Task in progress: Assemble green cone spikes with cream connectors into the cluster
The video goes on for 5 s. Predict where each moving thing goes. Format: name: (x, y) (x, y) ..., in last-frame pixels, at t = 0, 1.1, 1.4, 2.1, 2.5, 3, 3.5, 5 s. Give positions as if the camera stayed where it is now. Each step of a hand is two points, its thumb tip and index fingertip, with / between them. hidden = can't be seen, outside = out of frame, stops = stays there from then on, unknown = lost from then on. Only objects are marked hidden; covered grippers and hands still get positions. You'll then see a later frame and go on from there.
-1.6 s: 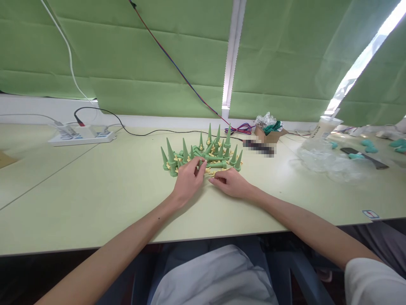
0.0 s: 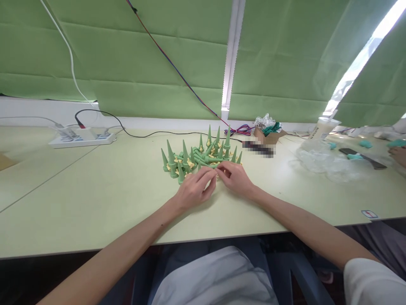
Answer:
left hand: (212, 179)/(216, 178) (215, 183)/(213, 188) (216, 184)/(215, 187) (218, 185)/(215, 187) stops
right hand: (218, 170)/(218, 174) (225, 168)/(217, 165) (223, 169)/(218, 165) (222, 170)/(221, 168) (222, 170)/(221, 166) (223, 170)/(221, 162) (223, 169)/(220, 164) (215, 162)/(209, 158)

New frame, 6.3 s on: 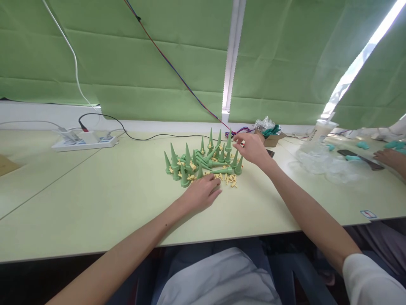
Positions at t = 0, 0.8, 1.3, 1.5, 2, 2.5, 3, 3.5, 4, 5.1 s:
green cone spike: (239, 166) (236, 166) (226, 180) (220, 181) (218, 181) (218, 180) (216, 179) stops
left hand: (220, 189)/(219, 189) (220, 188)/(218, 190) (223, 182)/(221, 182) (224, 188)/(214, 193) (221, 187)/(213, 191) (221, 186)/(213, 191) (221, 184)/(213, 190) (220, 183)/(212, 188) (222, 182)/(213, 188) (219, 172)/(213, 187)
right hand: (236, 145)/(233, 142) (236, 152)/(236, 147) (219, 160)/(220, 159) (210, 166)/(214, 169) (231, 178)/(235, 181) (229, 181)/(230, 185) (224, 183)/(226, 187) (225, 178)/(226, 181) (222, 179)/(221, 185) (224, 176)/(225, 178)

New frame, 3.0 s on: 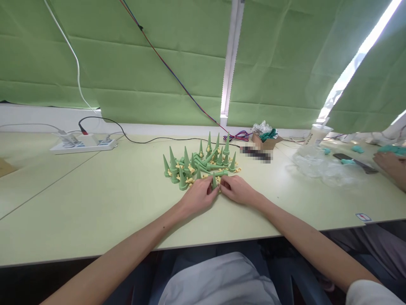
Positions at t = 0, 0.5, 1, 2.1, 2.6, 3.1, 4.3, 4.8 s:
left hand: (219, 187)/(212, 193) (219, 186)/(210, 192) (220, 185)/(211, 191) (217, 175)/(212, 190) (218, 176)/(210, 193) (218, 176)/(208, 189) (217, 186)/(216, 189) (216, 185)/(215, 188)
right hand: (222, 186)/(224, 190) (223, 181)/(224, 184) (220, 182)/(219, 188) (222, 179)/(223, 181) (221, 178)/(223, 183) (220, 180)/(223, 186) (221, 179)/(220, 185) (220, 180)/(219, 184)

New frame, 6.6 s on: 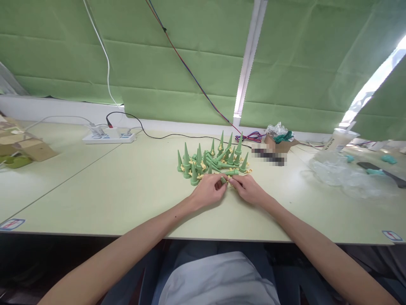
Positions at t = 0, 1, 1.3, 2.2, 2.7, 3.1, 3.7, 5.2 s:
green cone spike: (223, 180) (230, 179) (233, 179) (228, 178) (227, 180) (228, 180) (229, 180) (227, 175)
small cream connector: (228, 178) (235, 171) (237, 171) (234, 174) (234, 174) (234, 174) (234, 175) (231, 176)
left hand: (227, 184)/(230, 184) (227, 176)/(229, 166) (228, 175)/(225, 169) (224, 170)/(225, 194) (225, 171)/(224, 193) (225, 172)/(224, 191) (227, 173)/(221, 188) (230, 182)/(229, 178)
right hand: (230, 179)/(238, 189) (236, 169)/(240, 181) (238, 167)/(241, 180) (235, 174)/(234, 177) (234, 173)/(235, 178) (234, 174)/(235, 179) (234, 174)/(235, 180) (232, 174)/(239, 184)

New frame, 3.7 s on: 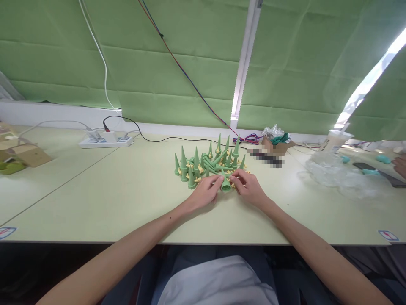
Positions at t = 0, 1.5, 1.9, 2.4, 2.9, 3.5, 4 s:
green cone spike: (226, 183) (224, 178) (224, 179) (222, 179) (227, 174) (226, 181) (227, 182)
left hand: (224, 177)/(218, 191) (227, 186)/(226, 181) (224, 182)/(227, 179) (223, 180)/(226, 179) (224, 178)/(222, 177) (225, 174)/(222, 192) (228, 180)/(221, 192)
right hand: (231, 177)/(232, 183) (229, 177)/(236, 187) (228, 179)/(234, 189) (225, 183)/(229, 191) (232, 173)/(232, 180) (231, 176)/(229, 180) (232, 175)/(234, 184)

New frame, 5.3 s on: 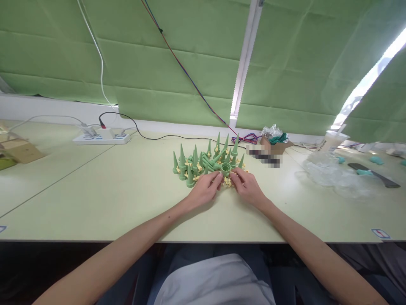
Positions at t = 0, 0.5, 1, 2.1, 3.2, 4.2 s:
left hand: (223, 174)/(220, 188) (218, 168)/(223, 187) (219, 168)/(222, 189) (223, 175)/(223, 184) (227, 181)/(230, 176) (223, 176)/(220, 178)

